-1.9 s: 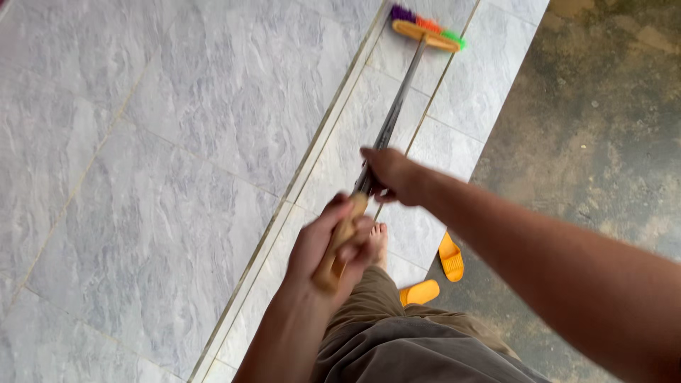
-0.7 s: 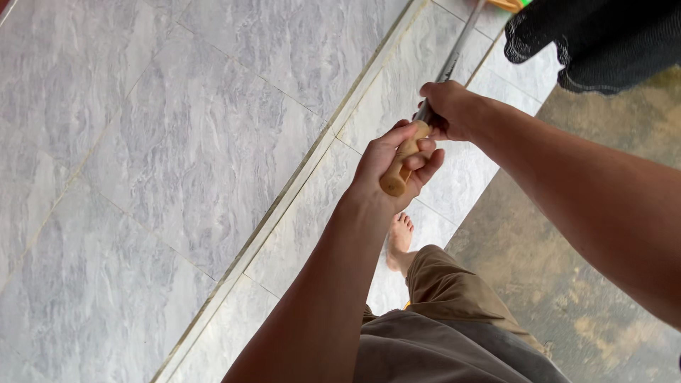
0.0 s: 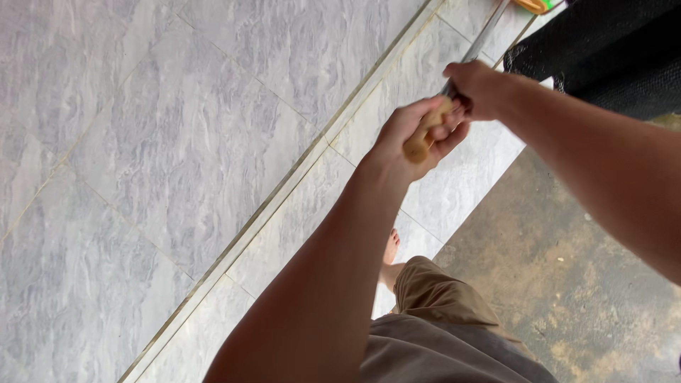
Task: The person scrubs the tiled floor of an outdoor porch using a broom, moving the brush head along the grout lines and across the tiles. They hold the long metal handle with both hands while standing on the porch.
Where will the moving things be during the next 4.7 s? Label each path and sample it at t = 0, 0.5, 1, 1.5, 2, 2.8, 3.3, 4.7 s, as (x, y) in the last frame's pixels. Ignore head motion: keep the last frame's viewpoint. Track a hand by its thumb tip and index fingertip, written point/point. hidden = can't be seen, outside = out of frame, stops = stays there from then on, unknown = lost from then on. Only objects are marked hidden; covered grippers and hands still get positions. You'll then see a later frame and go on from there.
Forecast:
broom with metal handle and multicolored bristles: (468, 60) (356, 204) outside outside outside outside outside outside
left hand: (441, 97)/(449, 106) (210, 339)/(246, 287) unknown
right hand: (443, 71)/(449, 88) (369, 166)/(374, 178) outside outside outside outside outside outside

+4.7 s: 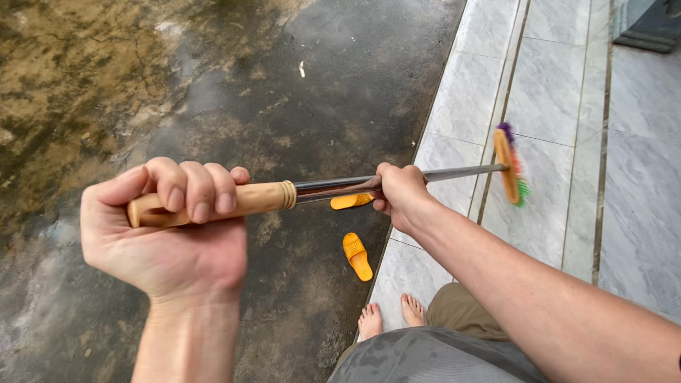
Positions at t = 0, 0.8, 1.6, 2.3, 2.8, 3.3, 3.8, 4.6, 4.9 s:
broom with metal handle and multicolored bristles: (367, 184) (539, 107) (554, 13) outside outside outside outside outside outside
left hand: (124, 169)/(164, 202) (545, 134)/(539, 139) (548, 21)/(532, 35) outside outside outside outside outside outside
right hand: (382, 173)/(380, 182) (519, 126)/(519, 134) (526, 43)/(527, 51) outside outside outside outside outside outside

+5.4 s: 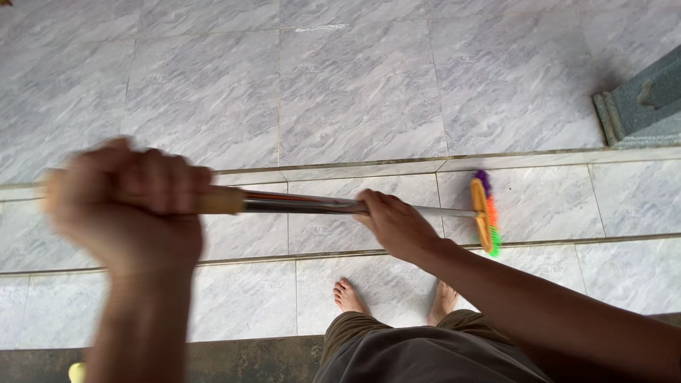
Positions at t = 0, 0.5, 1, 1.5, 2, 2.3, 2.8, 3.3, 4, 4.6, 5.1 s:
broom with metal handle and multicolored bristles: (346, 206) (513, 206) (529, 143) outside outside outside outside outside outside outside outside
left hand: (133, 158)/(133, 201) (442, 171)/(443, 196) (451, 12)/(450, 72) outside outside outside outside outside outside outside outside
right hand: (355, 218)/(363, 205) (499, 218)/(500, 210) (496, 168)/(502, 156) (637, 142)/(633, 139) outside outside outside outside outside outside outside

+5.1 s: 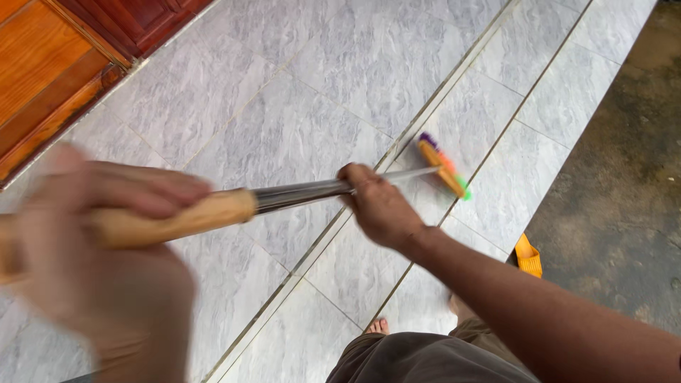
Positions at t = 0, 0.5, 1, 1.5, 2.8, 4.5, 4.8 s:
broom with metal handle and multicolored bristles: (335, 187) (493, 116) (520, 17) outside outside outside outside
left hand: (109, 169)/(181, 202) (470, 121)/(489, 126) outside outside outside outside outside
right hand: (340, 196)/(344, 187) (466, 136)/(465, 125) (479, 67)/(476, 61) outside outside outside outside

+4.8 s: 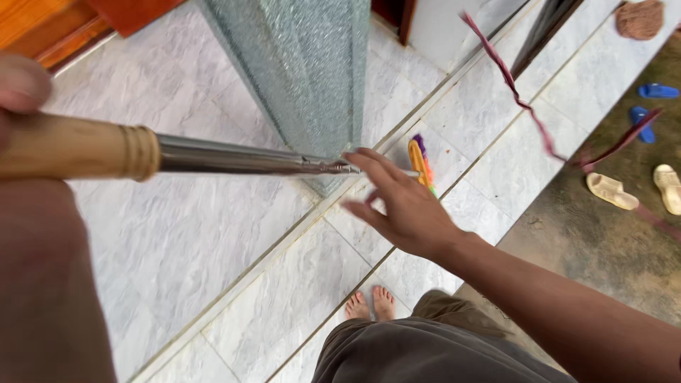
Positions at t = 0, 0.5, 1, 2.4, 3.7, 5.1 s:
broom with metal handle and multicolored bristles: (319, 165) (442, 169) (309, 313) outside outside outside
left hand: (117, 118)/(131, 164) (369, 166)/(381, 183) unknown
right hand: (358, 202)/(363, 157) (441, 168)/(446, 159) (323, 296)/(319, 275) outside outside outside

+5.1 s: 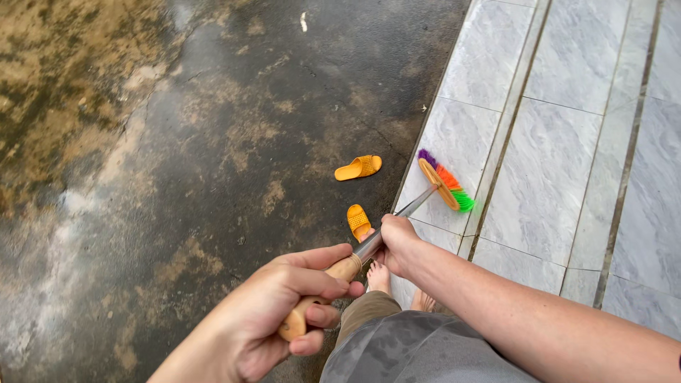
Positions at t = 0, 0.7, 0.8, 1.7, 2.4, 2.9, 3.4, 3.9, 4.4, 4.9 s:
broom with metal handle and multicolored bristles: (396, 220) (448, 144) (479, 116) (472, 72) (475, 14) outside outside outside outside outside
left hand: (341, 282)/(350, 252) (430, 162)/(427, 165) (470, 133)/(472, 143) (455, 71)/(439, 90) (465, 5)/(453, 29) outside outside outside outside outside
right hand: (387, 217)/(377, 226) (421, 162)/(413, 172) (447, 137)/(442, 146) (438, 95)/(430, 109) (450, 45)/(448, 63) (486, 6)/(485, 23) outside outside outside outside

